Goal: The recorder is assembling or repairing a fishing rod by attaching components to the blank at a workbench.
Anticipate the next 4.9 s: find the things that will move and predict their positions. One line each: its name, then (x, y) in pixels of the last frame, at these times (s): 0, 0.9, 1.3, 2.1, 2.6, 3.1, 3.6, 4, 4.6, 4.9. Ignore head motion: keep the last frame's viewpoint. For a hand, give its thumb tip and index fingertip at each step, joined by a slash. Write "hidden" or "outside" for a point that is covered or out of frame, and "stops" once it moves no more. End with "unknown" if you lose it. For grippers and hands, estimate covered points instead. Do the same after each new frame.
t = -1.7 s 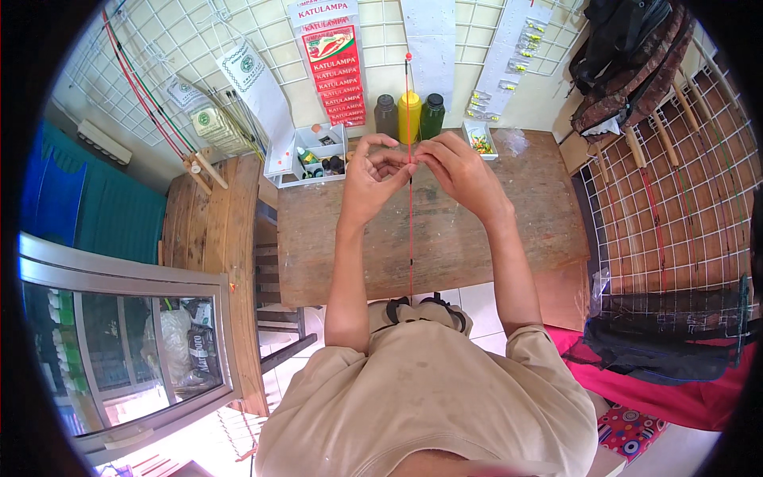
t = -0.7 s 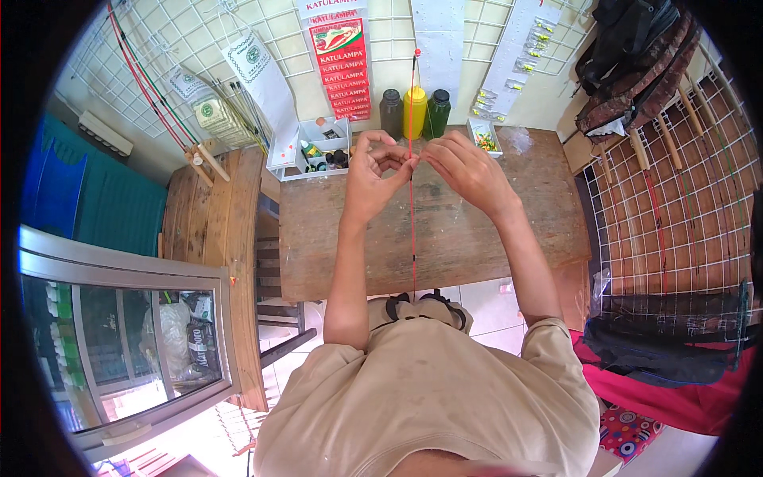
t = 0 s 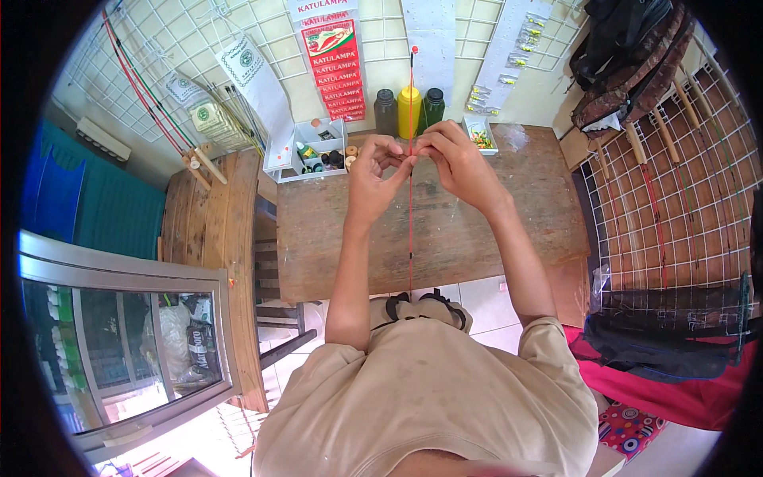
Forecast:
left hand: (413, 161)/(395, 150) (403, 161)/(402, 153) (401, 158)/(400, 149) (400, 171)/(398, 165) (398, 180)/(394, 174) (396, 176)/(391, 171) (391, 170)/(387, 166) (392, 170)/(386, 159) (409, 202)/(406, 193) (407, 199)/(407, 195)
right hand: (430, 154)/(423, 148) (426, 155)/(419, 148) (422, 146)/(419, 138) (418, 141)/(420, 134) (414, 143)/(415, 135) (419, 170)/(424, 147) (396, 196)/(395, 192) (401, 190)/(399, 188) (406, 169)/(408, 166) (405, 168)/(404, 162)

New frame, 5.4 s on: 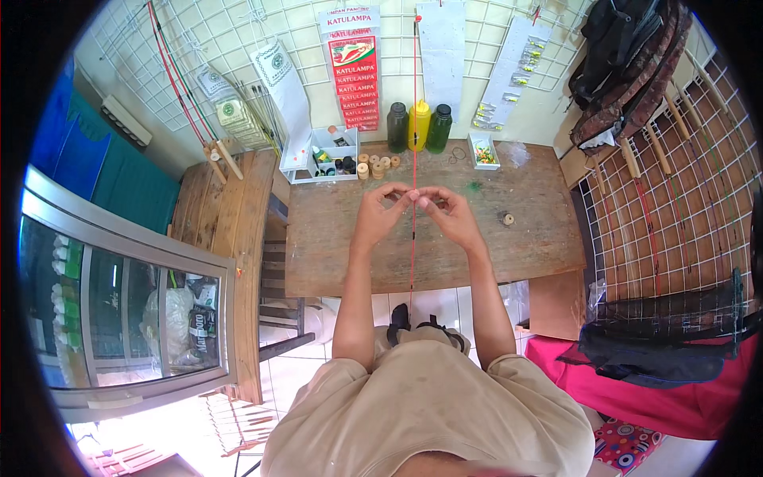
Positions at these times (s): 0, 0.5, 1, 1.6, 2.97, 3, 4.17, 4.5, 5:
red fishing rod with wooden handle: (414, 200) (424, 200) (424, 180) (422, 161) (427, 174) (426, 174) (398, 165) (392, 140) (378, 122)
left hand: (414, 196)/(413, 194) (424, 177)/(419, 167) (424, 219)/(423, 213) (423, 153)/(418, 139) (434, 221)/(432, 216) (434, 222)/(432, 217) (399, 151)/(393, 142) (392, 126)/(387, 121) (389, 125)/(384, 125)
right hand: (420, 201)/(416, 194) (421, 210)/(417, 212) (425, 172)/(420, 163) (421, 200)/(418, 195) (432, 201)/(426, 197) (432, 203)/(426, 199) (417, 212)/(415, 212) (422, 194)/(420, 192) (438, 178)/(435, 168)

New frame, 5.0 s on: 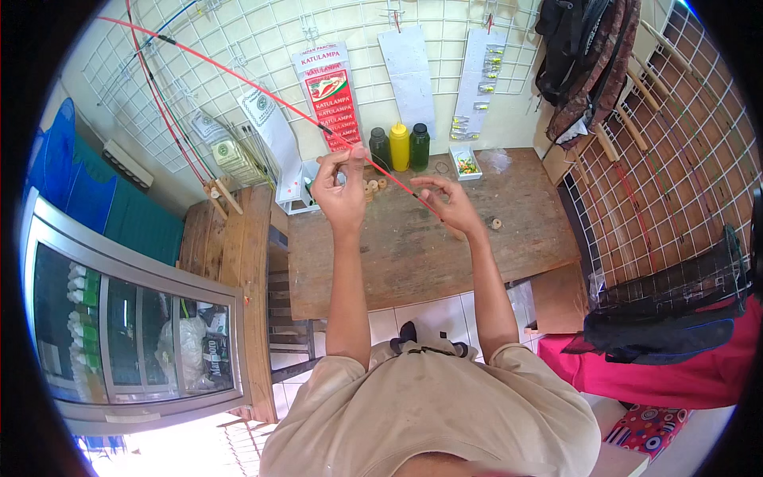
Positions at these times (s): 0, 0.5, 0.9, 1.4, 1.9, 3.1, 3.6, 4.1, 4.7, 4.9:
red fishing rod with wooden handle: (353, 150) (340, 149) (340, 147) (351, 159) (387, 175) (371, 218) (368, 231) (372, 234) (394, 227) (398, 228)
left hand: (362, 152)/(358, 152) (338, 140)/(335, 141) (335, 136)/(334, 139) (371, 152)/(365, 155) (431, 166)/(425, 170) (402, 209)/(401, 208) (398, 239)/(397, 239) (401, 231)/(401, 226) (452, 232)/(447, 219) (471, 235)/(467, 221)
right hand: (417, 194)/(414, 185) (425, 189)/(423, 182) (416, 195)/(416, 183) (450, 190)/(450, 184) (494, 190)/(492, 182) (461, 212)/(456, 206) (425, 225)/(422, 222) (442, 222)/(437, 215) (494, 232)/(488, 221) (492, 235)/(486, 225)

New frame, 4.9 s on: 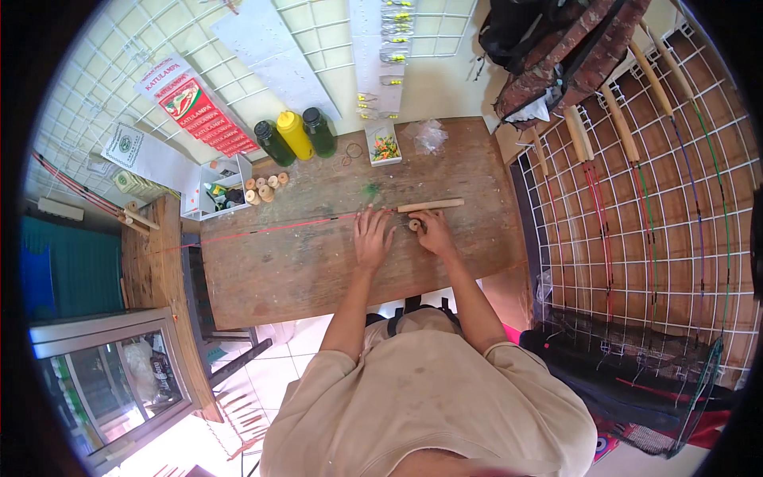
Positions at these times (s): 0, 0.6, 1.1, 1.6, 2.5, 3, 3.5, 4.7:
small wooden spool: (415, 224) (434, 202) (428, 193) (411, 185) (408, 167) (401, 175) (388, 163) (370, 166)
left hand: (392, 229)/(387, 214) (416, 208)/(410, 191) (421, 200)/(417, 186) (414, 194)/(405, 175) (405, 174)/(400, 160) (402, 181)/(398, 167) (388, 168)/(389, 158) (371, 163)/(370, 157)
right hand: (420, 227)/(413, 215) (430, 210)/(429, 195) (425, 204)/(426, 181) (418, 190)/(414, 175) (418, 176)/(416, 169) (409, 174)/(408, 168) (401, 171)/(400, 165) (385, 176)/(383, 172)

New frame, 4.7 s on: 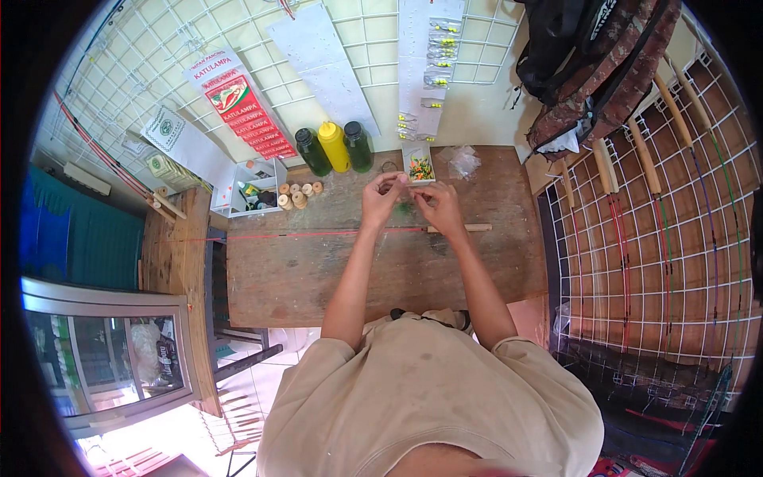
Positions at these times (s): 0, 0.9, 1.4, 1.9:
small wooden spool: (404, 184) (402, 188) (401, 194) (406, 199)
left hand: (404, 181)/(404, 176) (399, 188)/(403, 180) (400, 195)/(398, 187) (402, 199)/(404, 188)

